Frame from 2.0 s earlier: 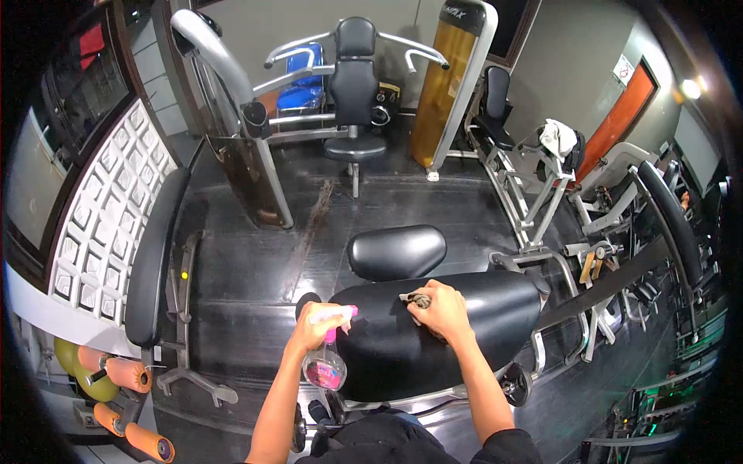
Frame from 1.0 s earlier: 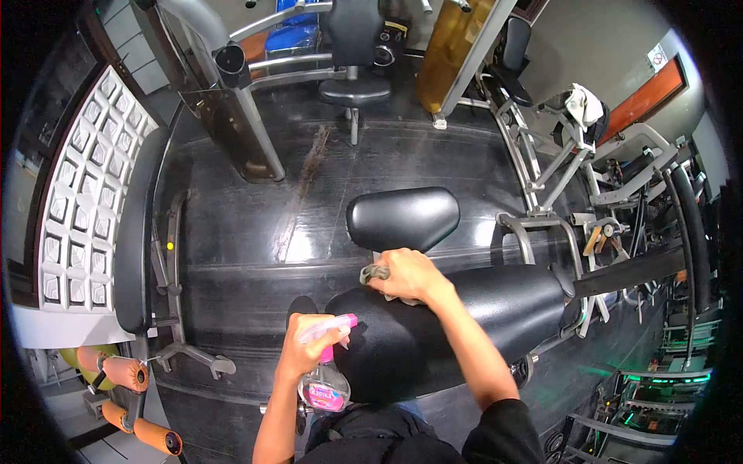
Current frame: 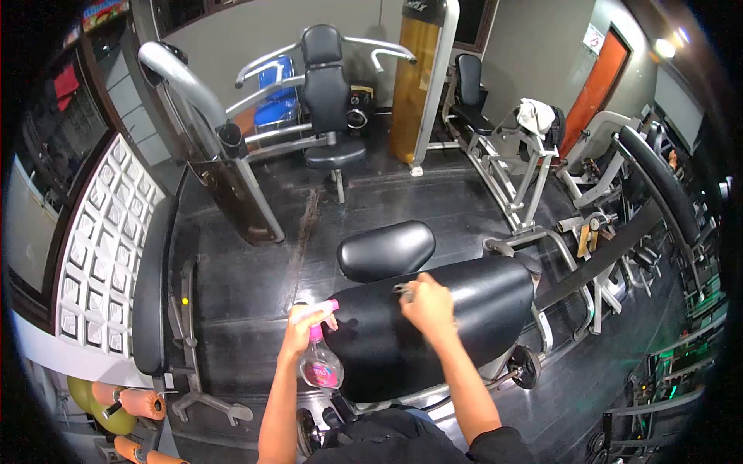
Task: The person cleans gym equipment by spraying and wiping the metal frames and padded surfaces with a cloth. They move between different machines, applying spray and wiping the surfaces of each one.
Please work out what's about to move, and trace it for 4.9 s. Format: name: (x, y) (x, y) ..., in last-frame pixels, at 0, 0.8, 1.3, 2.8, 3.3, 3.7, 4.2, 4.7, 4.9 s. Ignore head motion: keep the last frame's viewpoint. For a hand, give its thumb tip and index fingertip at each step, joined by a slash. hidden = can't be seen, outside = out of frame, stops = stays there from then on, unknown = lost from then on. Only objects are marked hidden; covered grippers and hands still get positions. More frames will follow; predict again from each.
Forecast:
clear spray bottle with pink trigger: (319, 355) (370, 376) (357, 382) (350, 380) (352, 382) (353, 382) (369, 395) (386, 399) (383, 397)
beige cleaning cloth: (406, 291) (440, 318) (412, 323) (414, 355) (432, 363) (424, 371) (398, 384) (400, 390) (429, 383)
left hand: (324, 309)/(336, 316) (390, 324)/(389, 332) (372, 348)/(373, 349) (365, 352)/(366, 355) (365, 353)/(363, 354) (366, 354)/(368, 350) (389, 364)/(387, 359) (409, 381)/(399, 378) (406, 379)/(395, 377)
right hand: (405, 295)/(411, 290) (435, 316)/(440, 305) (414, 329)/(413, 317) (410, 364)/(420, 354) (425, 370)/(439, 361) (422, 377)/(431, 367) (397, 393)/(405, 380) (396, 389)/(411, 386) (432, 380)/(436, 382)

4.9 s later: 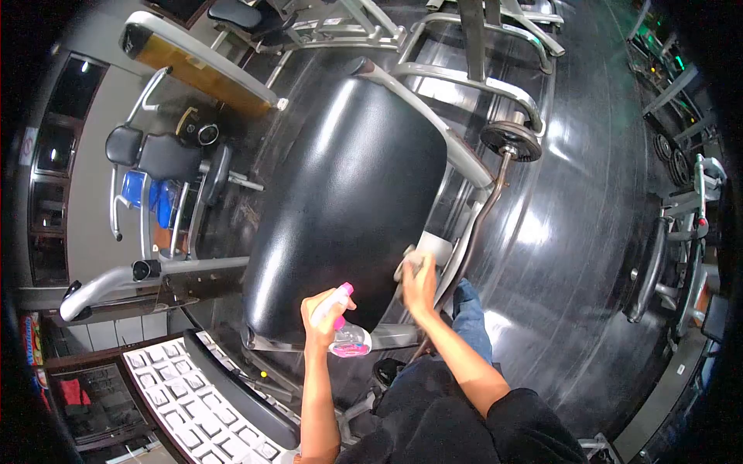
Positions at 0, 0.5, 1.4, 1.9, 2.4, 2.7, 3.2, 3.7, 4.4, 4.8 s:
clear spray bottle with pink trigger: (346, 332) (345, 332) (347, 331) (350, 329) (349, 328) (347, 325) (347, 324) (358, 321) (385, 340) (367, 299)
beige cleaning cloth: (409, 262) (406, 295) (430, 230) (426, 212) (409, 230) (403, 222) (403, 209) (419, 234) (478, 231) (427, 173)
left hand: (343, 300)/(348, 301) (344, 299)/(350, 298) (346, 295)/(349, 297) (346, 294)/(347, 297) (346, 295)/(349, 294) (329, 297)/(341, 291) (326, 297)/(341, 295) (341, 285)/(348, 276) (359, 287)/(367, 293) (336, 243)/(345, 242)
right hand: (407, 258)/(415, 253) (410, 270)/(405, 269) (434, 204)/(438, 207) (424, 205)/(433, 200) (412, 237)/(411, 219) (407, 229)/(402, 210) (405, 217)/(397, 199) (410, 230)/(406, 214) (477, 193)/(450, 198) (419, 169)/(410, 141)

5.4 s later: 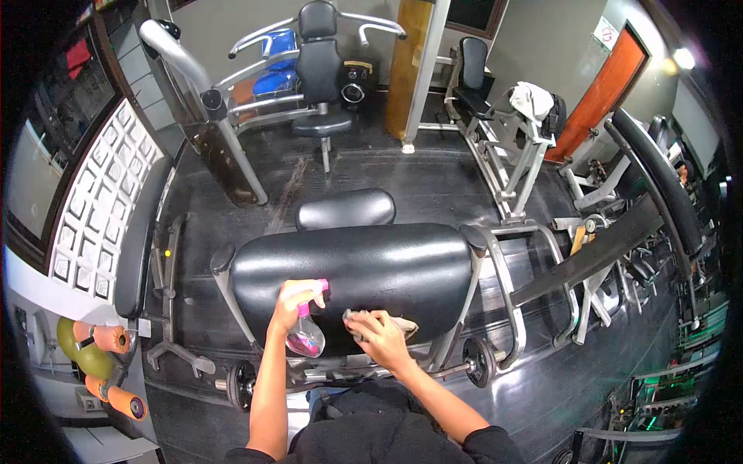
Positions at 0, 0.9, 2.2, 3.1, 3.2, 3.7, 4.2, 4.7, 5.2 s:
clear spray bottle with pink trigger: (305, 327) (306, 328) (308, 287) (310, 269) (310, 268) (311, 266) (311, 267) (310, 276) (314, 279)
beige cleaning cloth: (366, 324) (405, 293) (399, 253) (350, 229) (368, 229) (357, 227) (385, 227) (413, 234) (429, 274)
left hand: (314, 289)/(324, 291) (311, 292)/(319, 298) (309, 236)/(327, 242) (310, 230)/(323, 245) (309, 229)/(322, 246) (307, 232)/(320, 248) (305, 234)/(318, 249) (303, 232)/(319, 244) (311, 222)/(327, 231)
right hand: (360, 337)/(348, 319) (408, 300)/(404, 284) (395, 254)/(396, 246) (348, 231)/(347, 227) (364, 231)/(364, 229) (350, 229)/(349, 229) (384, 230)/(385, 227) (412, 237)/(413, 232) (435, 248)/(431, 243)

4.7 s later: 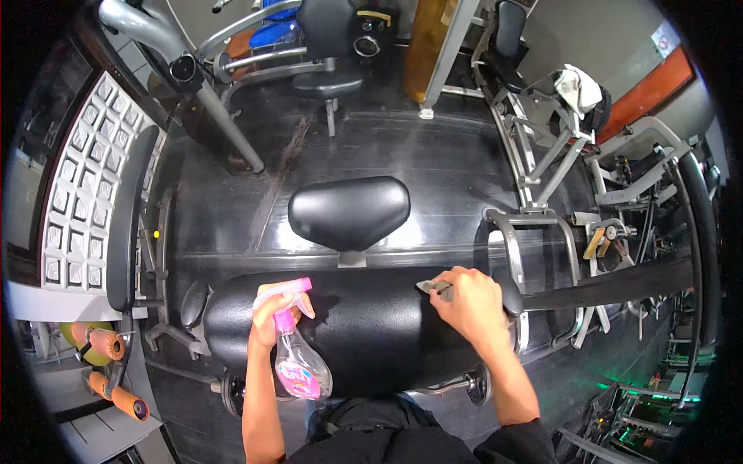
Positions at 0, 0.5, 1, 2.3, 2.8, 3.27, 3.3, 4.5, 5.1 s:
clear spray bottle with pink trigger: (297, 353) (304, 342) (326, 372) (373, 362) (374, 360) (374, 360) (374, 361) (366, 354) (358, 395)
beige cleaning cloth: (435, 288) (448, 351) (450, 420) (438, 262) (457, 268) (439, 296) (450, 292) (468, 344) (458, 356)
left hand: (285, 294)/(308, 300) (295, 276)/(319, 281) (349, 326)/(367, 314) (380, 302)/(395, 295) (373, 306)/(388, 302) (369, 307)/(387, 302) (370, 307)/(387, 301) (367, 290)/(382, 296) (389, 365)/(399, 352)
right hand: (433, 293)/(435, 284) (462, 326)/(457, 311) (461, 415)/(471, 389) (431, 261)/(429, 241) (456, 273)/(450, 254) (451, 299)/(447, 283) (459, 298)/(457, 281) (458, 349)/(472, 339) (453, 357)/(471, 351)

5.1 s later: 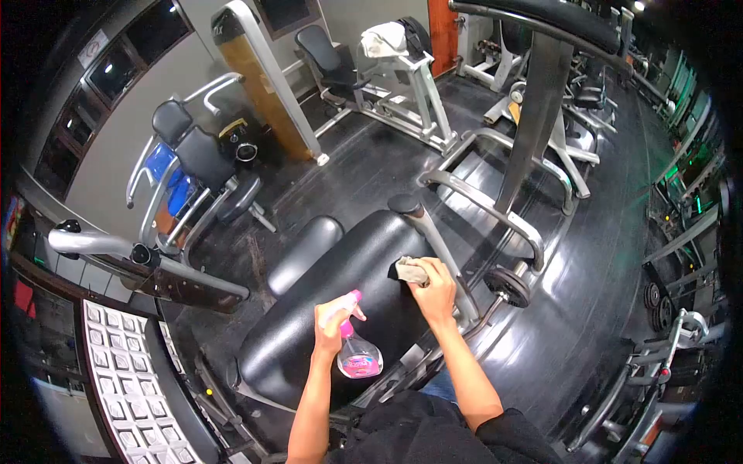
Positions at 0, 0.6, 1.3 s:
beige cleaning cloth: (411, 271) (418, 285) (410, 323)
left hand: (347, 307)/(361, 300) (370, 320)/(373, 321) (375, 320)/(373, 324)
right hand: (412, 276)/(414, 260) (419, 293)/(422, 276) (410, 332)/(413, 314)

